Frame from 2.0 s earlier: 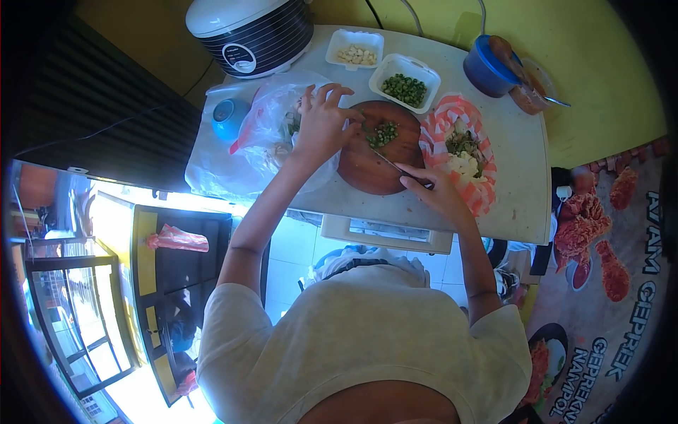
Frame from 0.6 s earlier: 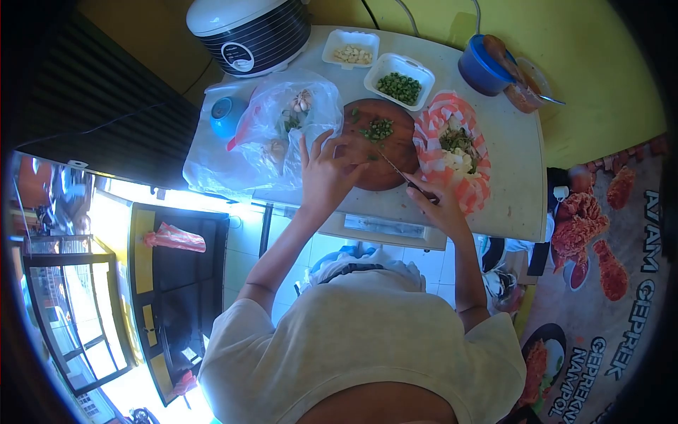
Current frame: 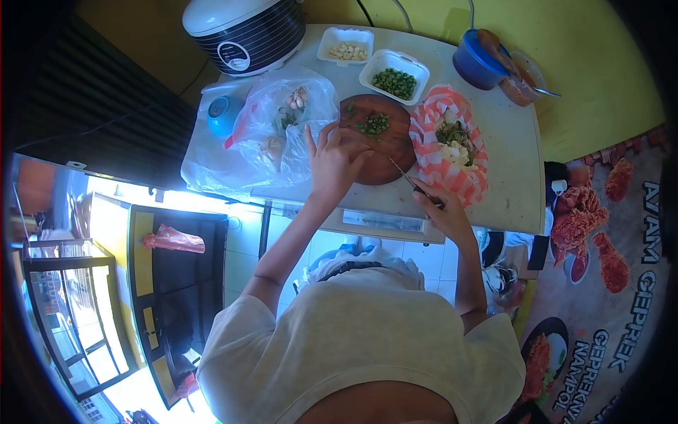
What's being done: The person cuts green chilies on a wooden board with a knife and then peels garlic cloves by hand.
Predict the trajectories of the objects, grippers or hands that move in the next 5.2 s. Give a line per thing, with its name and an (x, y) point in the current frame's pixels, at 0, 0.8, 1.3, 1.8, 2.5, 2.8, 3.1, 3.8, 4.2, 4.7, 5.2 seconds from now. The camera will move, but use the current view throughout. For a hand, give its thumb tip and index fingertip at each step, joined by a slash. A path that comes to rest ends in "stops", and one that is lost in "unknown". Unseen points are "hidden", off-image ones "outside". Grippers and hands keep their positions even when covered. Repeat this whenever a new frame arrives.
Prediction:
knife with black handle: (412, 182) (397, 181) (388, 169) (393, 170) (397, 187) (399, 186) (410, 181) (410, 185) (417, 183) (465, 163) (404, 179)
left hand: (365, 156)/(362, 150) (363, 162)/(362, 158) (364, 163)/(363, 160) (351, 162)/(349, 156) (366, 155)/(365, 149) (366, 150)/(364, 144) (375, 152)/(372, 145) (379, 147)/(375, 142) (381, 147)/(377, 143) (389, 154)/(386, 149) (360, 167)/(354, 154)
right hand: (415, 197)/(411, 179) (399, 195)/(396, 176) (389, 182)/(387, 163) (395, 192)/(393, 169) (404, 191)/(398, 176) (406, 192)/(401, 177) (417, 185)/(412, 171) (417, 189)/(410, 175) (426, 187)/(418, 174) (465, 173)/(466, 156) (405, 193)/(402, 171)

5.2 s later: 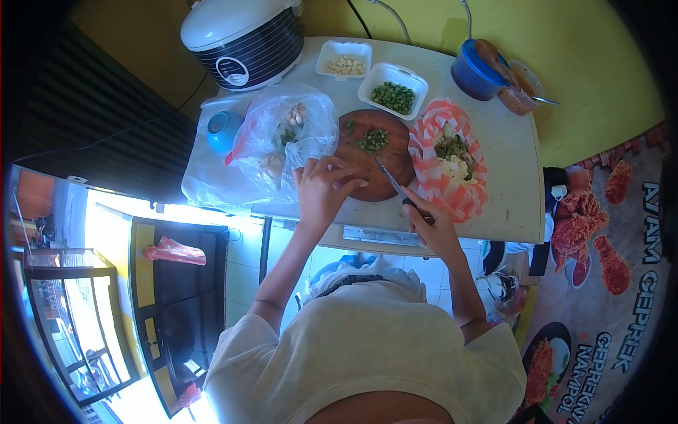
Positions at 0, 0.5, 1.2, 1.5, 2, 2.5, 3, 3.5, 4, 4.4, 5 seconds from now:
knife with black handle: (404, 196) (394, 204) (386, 201) (387, 200) (386, 190) (388, 190) (381, 184) (382, 179) (385, 190) (385, 191) (378, 185)
right hand: (405, 210)/(401, 188) (392, 217)/(391, 196) (387, 217)/(386, 195) (388, 216)/(386, 193) (385, 202)/(382, 182) (385, 201)/(382, 181) (381, 193)/(378, 174) (384, 193)/(379, 176) (385, 203)/(382, 182) (386, 203)/(381, 183) (382, 198)/(379, 179)

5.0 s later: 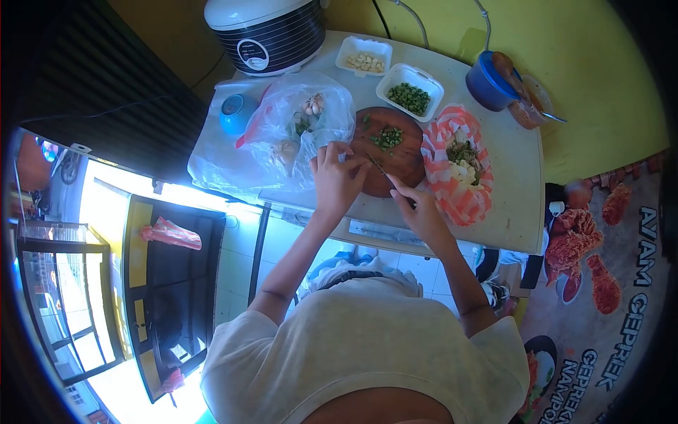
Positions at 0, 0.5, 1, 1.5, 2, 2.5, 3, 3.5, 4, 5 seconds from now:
knife with black handle: (391, 181) (392, 176) (395, 175) (401, 178) (405, 169) (405, 171) (399, 189) (393, 185) (396, 185) (399, 161)
small green chili: (366, 125) (366, 125) (366, 125) (366, 125) (368, 122) (379, 154) (377, 164) (375, 165) (375, 163) hidden
left hand: (366, 167)/(364, 161) (364, 167)/(363, 162) (355, 162)/(355, 157) (341, 143)/(337, 135) (364, 128)/(361, 124) (368, 159)/(369, 153) (369, 171)/(369, 164) (367, 170)/(366, 164) (367, 171)/(365, 165) (371, 159)/(371, 155)
right hand: (393, 194)/(391, 176) (393, 186)/(389, 168) (399, 185)/(393, 168) (405, 188)/(398, 170) (410, 179)/(404, 162) (410, 182)/(403, 165) (399, 204)/(396, 183) (392, 198)/(391, 178) (396, 200)/(394, 179) (403, 174)/(398, 156)

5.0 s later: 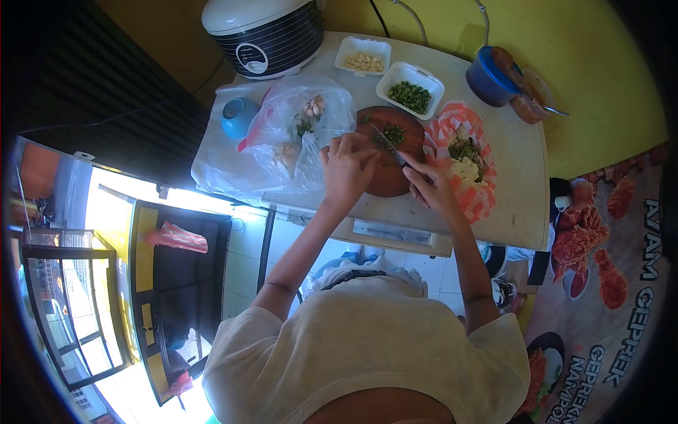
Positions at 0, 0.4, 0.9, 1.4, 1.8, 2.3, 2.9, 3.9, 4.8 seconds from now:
knife with black handle: (400, 160) (404, 181) (402, 158) (400, 182) (401, 189) (398, 188) (393, 179) stops
small green chili: (367, 120) (367, 120) (373, 115) (378, 161) stops
left hand: (373, 159)/(373, 154) (358, 122)/(357, 116) (367, 120)/(366, 114) (372, 169)/(371, 162) stops
right hand: (405, 173)/(399, 154) (410, 190)/(401, 172) (406, 170)/(399, 154) (402, 197)/(399, 176) (401, 203)/(399, 181) (400, 203)/(397, 181) (393, 192)/(391, 171) (396, 204)/(394, 182) (396, 199)/(394, 179)

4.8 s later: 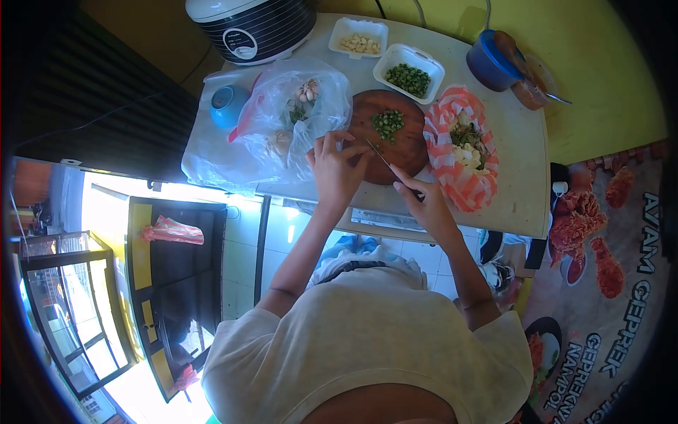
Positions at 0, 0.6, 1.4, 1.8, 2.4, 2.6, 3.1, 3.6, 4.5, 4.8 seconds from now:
knife with black handle: (395, 172) (393, 167) (406, 154) (406, 160) (429, 139) (429, 140) (424, 149) (413, 148) (410, 146) (407, 145)
left hand: (367, 155)/(365, 150) (369, 155)/(364, 149) (369, 142)/(370, 135) (355, 132)/(358, 117) (373, 86)/(385, 80) (376, 87)/(382, 84) (387, 118)/(386, 94) (394, 127)/(382, 105) (389, 122)/(387, 110) (386, 120)/(384, 110)
right hand: (396, 188)/(393, 167) (392, 179)/(390, 160) (410, 164)/(403, 145) (410, 172)/(403, 153) (434, 149)/(432, 129) (434, 150)/(430, 129) (427, 157)/(424, 139) (417, 155)/(413, 139) (413, 152)/(408, 135) (412, 152)/(406, 134)

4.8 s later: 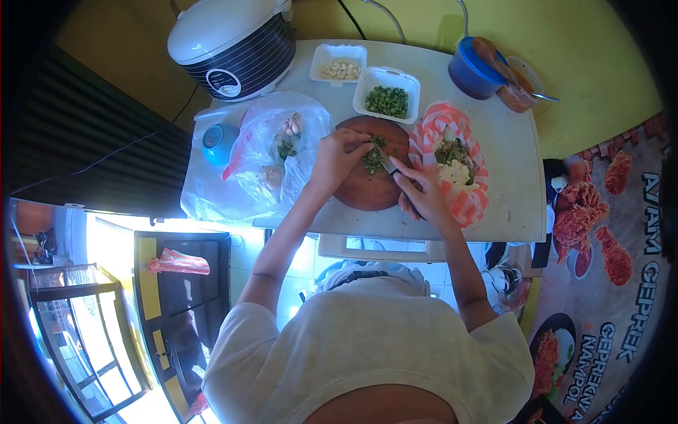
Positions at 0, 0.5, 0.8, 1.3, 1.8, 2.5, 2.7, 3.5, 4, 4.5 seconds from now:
knife with black handle: (392, 171) (398, 152) (413, 110) (419, 166) (397, 174) (391, 174) (391, 172) (412, 117) (397, 157) (413, 171)
left hand: (369, 147)/(367, 137) (372, 128)/(371, 119) (382, 84)/(381, 76) (369, 150)/(368, 130) (375, 159)/(363, 136) (370, 154)/(367, 141) (367, 153)/(366, 139) (373, 95)/(370, 83) (347, 138)/(346, 125) (371, 170)/(358, 139)
right hand: (396, 177)/(391, 159) (401, 159)/(394, 141) (417, 122)/(412, 103) (424, 175)/(420, 156) (401, 182)/(396, 166) (395, 183)/(391, 165) (393, 182)/(389, 164) (415, 131)/(411, 110) (407, 169)/(398, 155) (418, 182)/(414, 165)

